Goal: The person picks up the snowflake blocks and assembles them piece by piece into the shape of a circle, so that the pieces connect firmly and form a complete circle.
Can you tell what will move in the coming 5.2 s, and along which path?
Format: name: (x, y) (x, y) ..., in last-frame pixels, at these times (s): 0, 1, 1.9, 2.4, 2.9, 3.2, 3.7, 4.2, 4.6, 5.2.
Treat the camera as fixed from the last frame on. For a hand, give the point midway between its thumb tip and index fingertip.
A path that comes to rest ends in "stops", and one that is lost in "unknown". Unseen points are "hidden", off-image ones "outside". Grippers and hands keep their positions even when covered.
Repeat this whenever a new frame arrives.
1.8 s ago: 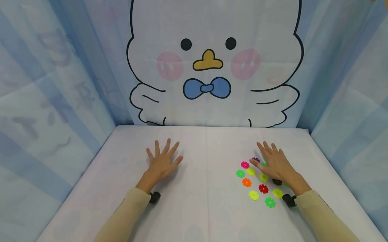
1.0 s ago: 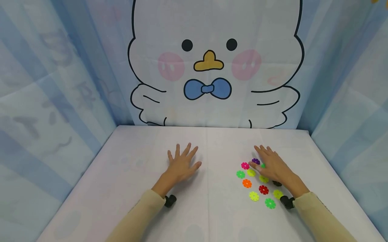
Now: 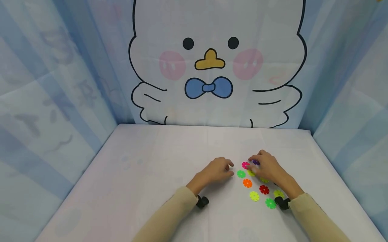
green snowflake block: (241, 174) (241, 173) (232, 173) (217, 167) (213, 168) (210, 167) (209, 168) stops
pink snowflake block: (246, 165) (246, 164) (247, 165) (233, 166) (221, 168) (217, 168) (215, 169) stops
left hand: (234, 169) (242, 173) (233, 172) (217, 169) (212, 168) (210, 167) (208, 168) stops
right hand: (248, 164) (246, 165) (248, 164) (238, 166) (224, 167) (221, 167) (219, 167) (218, 168) stops

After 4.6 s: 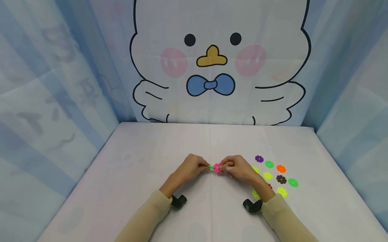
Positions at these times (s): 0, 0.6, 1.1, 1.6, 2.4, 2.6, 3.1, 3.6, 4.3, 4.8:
purple snowflake block: (259, 159) (259, 159) (259, 159) (259, 159) (259, 158) (259, 158) (258, 158) (258, 158) (240, 161) (227, 163)
right hand: (220, 167) (220, 168) (219, 165) (217, 167) (235, 158) (246, 155) (259, 159) (259, 158) (244, 160) (232, 164)

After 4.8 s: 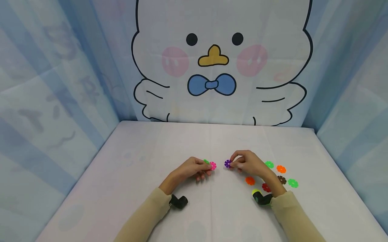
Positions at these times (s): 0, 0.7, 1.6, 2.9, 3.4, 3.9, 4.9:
purple snowflake block: (228, 163) (220, 165) (218, 165) (217, 167) (216, 167) (216, 165) (217, 164)
right hand: (232, 164) (223, 165) (221, 166) (220, 167) (219, 168) (219, 166) (245, 165)

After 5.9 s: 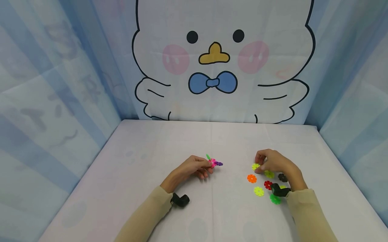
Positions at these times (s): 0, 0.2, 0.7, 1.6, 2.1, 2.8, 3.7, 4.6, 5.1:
yellow snowflake block: (256, 167) (256, 167) (252, 165) (228, 164) (226, 165) (224, 165) (223, 165) stops
right hand: (256, 167) (257, 167) (254, 165) (229, 164) (228, 164) (226, 164) (226, 165) stops

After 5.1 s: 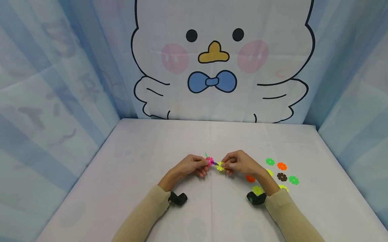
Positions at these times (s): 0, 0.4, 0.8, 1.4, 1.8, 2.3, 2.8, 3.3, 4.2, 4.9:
green snowflake block: (270, 161) (270, 161) (270, 161) (270, 161) (270, 161) (270, 161) (270, 161) (270, 160) (264, 161) (241, 163)
right hand: (223, 165) (222, 167) (219, 166) (219, 166) (229, 160) (257, 156) (270, 162) (269, 161) (267, 160) (243, 163)

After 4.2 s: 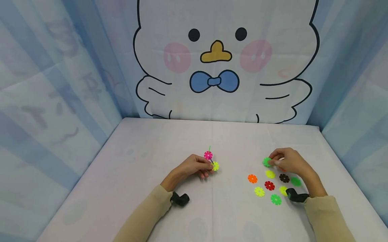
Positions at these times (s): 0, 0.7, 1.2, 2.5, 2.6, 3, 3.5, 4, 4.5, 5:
green snowflake block: (267, 162) (243, 164) (229, 165) (220, 165) stops
right hand: (269, 161) (245, 164) (232, 166) (223, 168) stops

